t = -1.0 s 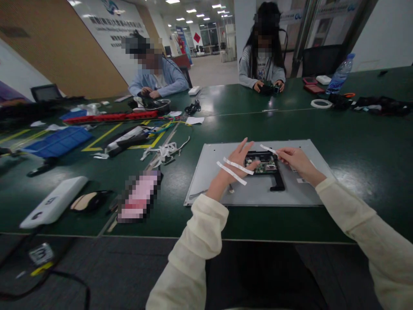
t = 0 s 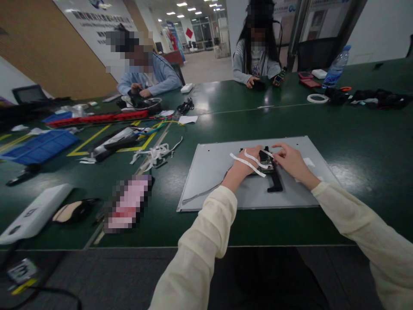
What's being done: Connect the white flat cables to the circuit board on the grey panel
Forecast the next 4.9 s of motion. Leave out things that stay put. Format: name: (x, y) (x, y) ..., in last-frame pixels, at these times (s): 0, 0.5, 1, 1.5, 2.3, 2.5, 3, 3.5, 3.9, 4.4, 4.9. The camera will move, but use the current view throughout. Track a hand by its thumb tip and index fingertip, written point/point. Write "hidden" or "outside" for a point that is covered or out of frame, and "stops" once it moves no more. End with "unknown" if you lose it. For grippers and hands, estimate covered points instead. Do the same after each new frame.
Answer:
left hand: (258, 156)/(263, 150) (259, 157)/(263, 152) (260, 157)/(265, 151) (262, 156)/(263, 148) (267, 160)/(266, 149) (267, 159)/(267, 148) (266, 158)/(266, 152) (264, 157)/(266, 151) (263, 156)/(267, 153) (262, 157)/(267, 150) (259, 151)/(264, 138)
right hand: (274, 155)/(272, 149) (274, 158)/(273, 153) (276, 161)/(273, 151) (276, 162)/(270, 151) (277, 161)/(270, 150) (277, 162)/(270, 150) (277, 161)/(270, 154) (277, 161)/(269, 154) (277, 161)/(269, 154) (279, 155)/(273, 146) (266, 165)/(262, 154)

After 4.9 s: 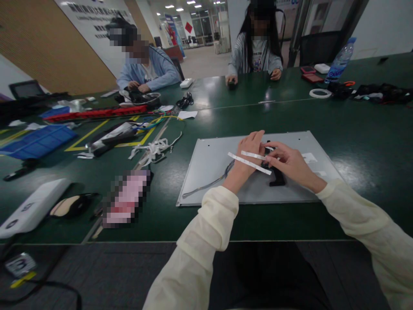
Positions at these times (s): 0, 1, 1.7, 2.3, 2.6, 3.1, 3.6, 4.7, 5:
white flat strip: (254, 156) (280, 166) (280, 171) (279, 172) (281, 172) (280, 172) hidden (277, 173) (277, 173)
white flat strip: (250, 164) (253, 172) (254, 184) (253, 182) (253, 183) (251, 181) (244, 174) (237, 134) (232, 158)
left hand: (260, 146)/(264, 132) (271, 160)/(274, 160) (273, 170)/(274, 164) (271, 172)/(271, 167) (269, 173)/(270, 167) (265, 172)/(269, 168) (257, 160)/(261, 155) (235, 185)/(234, 170) (234, 185)/(236, 172)
right hand: (267, 159)/(263, 148) (290, 164)/(283, 164) (286, 168)/(282, 164) (285, 169)/(285, 163) (293, 168)/(290, 163) (289, 164)/(283, 159) (271, 184)/(255, 188) (253, 144)/(247, 141) (244, 166)/(243, 167)

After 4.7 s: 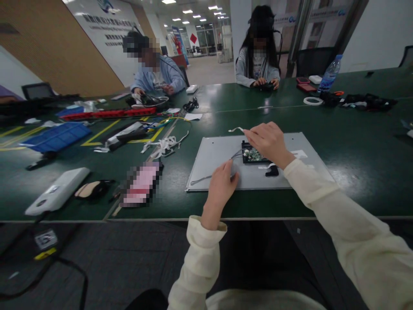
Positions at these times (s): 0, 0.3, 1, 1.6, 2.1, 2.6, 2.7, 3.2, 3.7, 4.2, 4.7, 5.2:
grey flat panel: (257, 162) (257, 162) (257, 162) (257, 162) (257, 162) (257, 162) (257, 162) (257, 162) (257, 162) (257, 162) (257, 160) (273, 148)
white flat strip: (237, 129) (232, 151) (234, 155) (235, 157) (235, 153) (234, 151) (234, 150) (236, 147) (236, 147) (235, 147) (307, 116) (307, 116)
left hand: (235, 173)/(235, 161) (235, 174)/(236, 163) (232, 161)/(235, 147) (232, 152)/(233, 145) (231, 147)/(231, 137) (230, 143)/(234, 137) (230, 143)/(234, 137) (233, 145)/(235, 137) (235, 149)/(235, 140) (232, 147)/(234, 139) (227, 145)/(233, 139) (222, 140)/(226, 134)
right hand: (251, 137)/(246, 136) (243, 158)/(243, 159) (241, 167)/(240, 166) (233, 185)/(233, 168) (231, 178)/(235, 175) (224, 190)/(219, 186) (224, 190)/(219, 186) (225, 189)/(219, 185) (225, 189)/(218, 185) (225, 189)/(219, 185) (226, 190)/(219, 185) (236, 162)/(229, 158)

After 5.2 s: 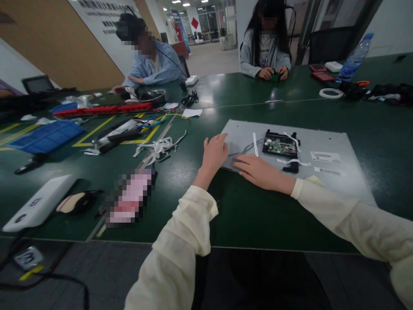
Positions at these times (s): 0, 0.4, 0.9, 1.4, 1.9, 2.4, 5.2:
grey flat panel: (288, 158) (327, 150) (364, 144) (380, 146) stops
left hand: (224, 144)/(229, 135) (229, 146)/(232, 138) (230, 149)/(234, 141) (232, 151)/(236, 143) stops
right hand: (242, 173)/(233, 167) (274, 141)/(269, 135) (313, 130)/(313, 124) (329, 127)/(337, 121) (330, 127)/(336, 125) (329, 127)/(335, 125) unknown

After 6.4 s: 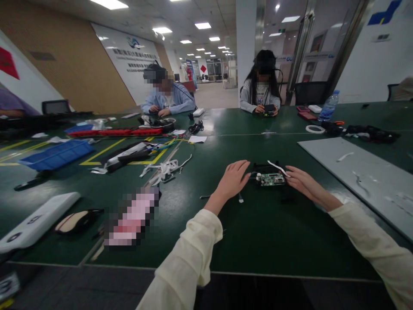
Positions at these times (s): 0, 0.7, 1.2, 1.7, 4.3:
white flat strip: (278, 168) (272, 174) stops
white flat strip: (360, 182) hidden hidden hidden (226, 188)
left hand: (250, 174)/(251, 163) (258, 191)/(260, 178) (258, 192)/(259, 178) (258, 193)/(259, 178) (253, 197)/(259, 181)

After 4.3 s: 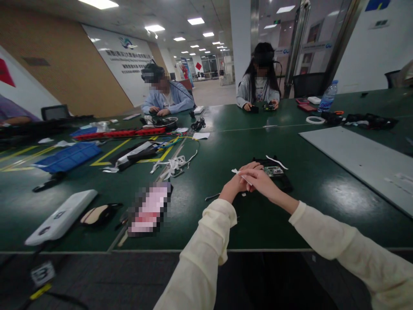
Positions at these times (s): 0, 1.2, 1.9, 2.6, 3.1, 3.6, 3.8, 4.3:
grey flat panel: (365, 164) (368, 163) (356, 169) (309, 192) (291, 195) (279, 191) (273, 189) (273, 187)
circuit board with black bracket: (272, 172) (267, 173) (266, 165) (264, 161) (267, 167) (276, 175) (274, 176) (272, 176)
white flat strip: (277, 162) (277, 162) (272, 152) (276, 147) (277, 156) (285, 166) stops
white flat strip: (236, 172) (243, 177) (238, 172) (228, 168) (235, 173) (247, 176) (245, 179) (231, 177)
white flat strip: hidden (247, 172) (242, 167) (232, 162) (238, 167) (251, 171) (250, 174) (236, 172)
left hand: (258, 185)/(263, 170) (266, 182)/(258, 170) (261, 174)/(256, 164) (257, 172)/(252, 160) (260, 178)/(257, 166) (269, 184)/(266, 173) (268, 186)/(266, 174) (255, 186)/(252, 169)
right hand: (242, 176)/(236, 175) (337, 157)/(345, 159) (318, 171)/(319, 161) (300, 220)/(283, 198) (295, 235)/(273, 222) (323, 176)/(312, 162) (313, 177)/(305, 165) (314, 177)/(304, 165)

